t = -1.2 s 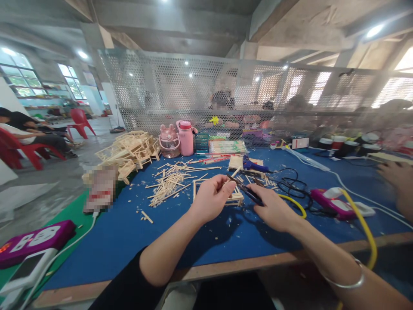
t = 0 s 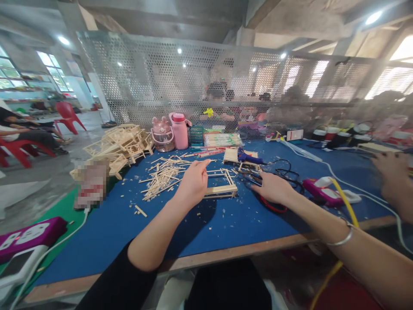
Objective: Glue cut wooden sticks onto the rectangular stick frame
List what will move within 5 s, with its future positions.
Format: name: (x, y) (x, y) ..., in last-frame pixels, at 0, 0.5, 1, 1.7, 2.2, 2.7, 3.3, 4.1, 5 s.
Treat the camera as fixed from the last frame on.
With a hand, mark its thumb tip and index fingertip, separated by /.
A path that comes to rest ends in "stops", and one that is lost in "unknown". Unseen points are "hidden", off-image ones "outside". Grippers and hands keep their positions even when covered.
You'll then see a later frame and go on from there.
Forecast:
thin cut wooden stick: (209, 162) (228, 173) (212, 185) (211, 187) (210, 186) (212, 185) (212, 188) (218, 183) hidden
left hand: (206, 170)/(213, 161) (223, 179)/(229, 167) (184, 180)/(185, 183) (191, 184)/(192, 190) (192, 187)/(191, 193) (192, 186)/(190, 194) (188, 182)/(191, 189) (209, 186)/(212, 177) (217, 194)/(224, 188)
right hand: (253, 184)/(260, 178) (230, 179)/(225, 182) (234, 182)/(232, 187) (232, 183)/(231, 188) (231, 182)/(229, 187) (238, 181)/(233, 182) (238, 190)/(234, 190) (236, 187)/(232, 185) (248, 161)/(244, 155)

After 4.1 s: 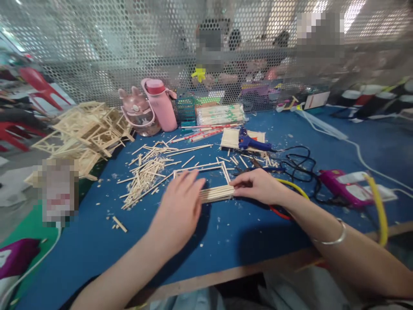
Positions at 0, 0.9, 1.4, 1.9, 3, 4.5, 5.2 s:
blue hot glue gun: (252, 142) (252, 144) (248, 141) hidden (256, 163) hidden (193, 176)
thin cut wooden stick: (210, 189) hidden hidden hidden (156, 178) (192, 203) (130, 178)
left hand: (198, 199)/(201, 183) (209, 204)/(218, 194) (209, 205)/(217, 197) (211, 198)/(216, 192) (165, 184)/(165, 182) (177, 215)/(167, 218) (137, 178)/(136, 193)
right hand: (234, 195)/(229, 189) (251, 154)/(246, 144) (245, 152)/(247, 140) unknown

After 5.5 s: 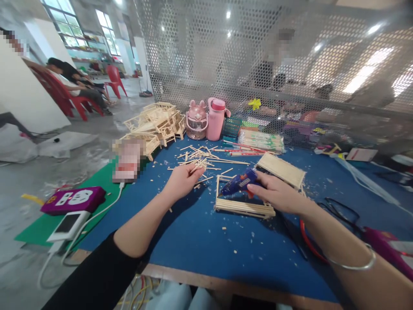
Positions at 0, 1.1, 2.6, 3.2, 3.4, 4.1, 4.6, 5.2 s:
blue hot glue gun: (240, 183) (289, 181) (296, 169) stops
thin cut wooden stick: (197, 166) (204, 161) (267, 194) (243, 197) (243, 198) hidden hidden hidden
left hand: (204, 170)/(195, 182) (205, 168)/(207, 171) (258, 198)/(267, 199) (215, 174)/(215, 172) (217, 176)/(218, 174) (270, 213)/(273, 198) (258, 209)/(270, 203) (236, 178)/(244, 169)
right hand: (248, 186)/(247, 190) (299, 187)/(292, 187) (274, 197)/(268, 199) (267, 200)/(264, 204) (267, 200)/(263, 205) (305, 188)/(292, 181) (297, 197)/(286, 193) (288, 199)/(277, 192)

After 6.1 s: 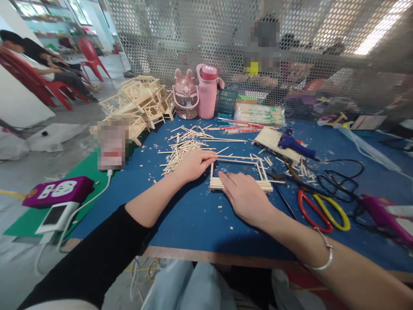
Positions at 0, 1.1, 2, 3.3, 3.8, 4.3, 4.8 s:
left hand: (215, 160)/(219, 159) (220, 196)/(212, 179) (221, 197)/(215, 178) (218, 189)/(210, 176) (259, 213)/(259, 185) (245, 176)/(238, 154) (240, 174)/(232, 156)
right hand: (225, 189)/(219, 175) (270, 206)/(272, 179) (270, 211)/(269, 177) (273, 192)/(276, 181) (294, 209)/(287, 195) (257, 173)/(259, 154) (239, 172)/(243, 158)

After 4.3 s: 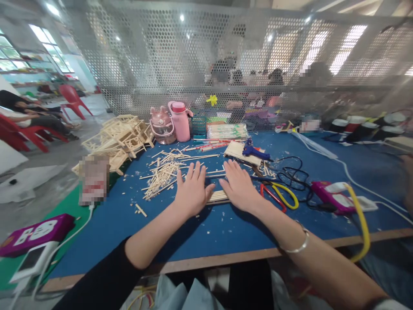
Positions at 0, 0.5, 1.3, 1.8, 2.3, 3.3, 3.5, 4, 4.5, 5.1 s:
thin wooden stick: hidden hidden (203, 158) (202, 159) (203, 159) (212, 175) (213, 182) (212, 193) stops
left hand: (214, 186)/(208, 169) (211, 185)/(205, 172) (192, 159)/(190, 156) (189, 162)/(188, 158) (190, 163)/(189, 159) (170, 171)/(173, 168) (174, 175)/(179, 164) (187, 187)/(186, 192) (191, 194)/(191, 197) (191, 192)/(191, 194)
right hand: (223, 182)/(225, 166) (210, 184)/(216, 172) (235, 162)/(239, 171) (241, 166)/(236, 166) (237, 163)/(237, 165) (235, 174)/(234, 177) (234, 179)/(234, 182) (232, 186)/(233, 189) (237, 189)/(231, 191) (241, 187)/(243, 190)

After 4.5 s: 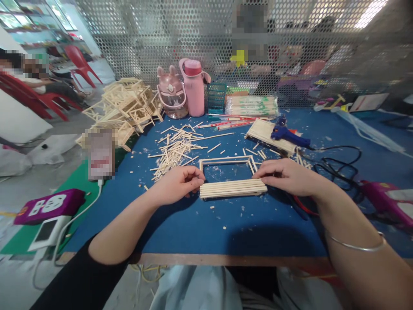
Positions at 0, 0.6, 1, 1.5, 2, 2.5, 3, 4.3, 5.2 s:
left hand: (205, 182)/(203, 184) (204, 179)/(203, 181) (198, 186)/(198, 188) (200, 183)/(199, 188) (203, 197)/(197, 183) (203, 194)/(197, 183) (203, 194)/(197, 183) (225, 198)/(237, 184) (202, 195)/(199, 184)
right hand: (261, 180)/(253, 181) (267, 179)/(268, 182) (266, 180)/(268, 184) (269, 180)/(267, 183) (270, 181)/(270, 184) (271, 180)/(267, 184) (269, 179)/(265, 184) (267, 180)/(266, 185) (264, 181)/(261, 187)

